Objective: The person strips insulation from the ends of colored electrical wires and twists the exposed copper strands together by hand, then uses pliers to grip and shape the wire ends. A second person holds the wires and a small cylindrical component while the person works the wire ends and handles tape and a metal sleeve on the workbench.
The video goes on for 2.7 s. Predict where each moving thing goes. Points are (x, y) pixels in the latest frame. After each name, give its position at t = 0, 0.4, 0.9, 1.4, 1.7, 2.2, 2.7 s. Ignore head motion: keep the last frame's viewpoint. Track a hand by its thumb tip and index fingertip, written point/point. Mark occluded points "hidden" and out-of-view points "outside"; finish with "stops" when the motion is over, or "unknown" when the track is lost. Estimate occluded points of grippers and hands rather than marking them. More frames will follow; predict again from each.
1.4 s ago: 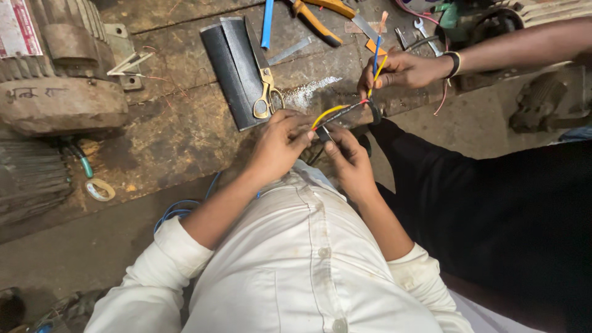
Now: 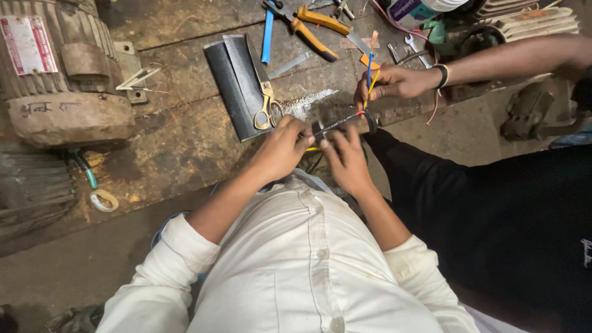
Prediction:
black electrical tape roll: (319, 132) (320, 115) (329, 141) (328, 124) (337, 139) (335, 143) (350, 117)
black cable with colored wires: (340, 122) (347, 120) (345, 125) (348, 120) (350, 123) (353, 122) (363, 117)
left hand: (313, 139)/(308, 133) (317, 137)/(311, 135) (313, 137)/(313, 129) (325, 125)/(317, 142) (321, 137)/(318, 129) (336, 125)/(336, 136) (350, 135)/(335, 128)
right hand: (324, 146)/(327, 138) (331, 142)/(338, 123) (335, 147)/(338, 143) (336, 143)/(336, 133) (344, 137)/(340, 142) (345, 140)/(343, 130) (362, 124)/(352, 117)

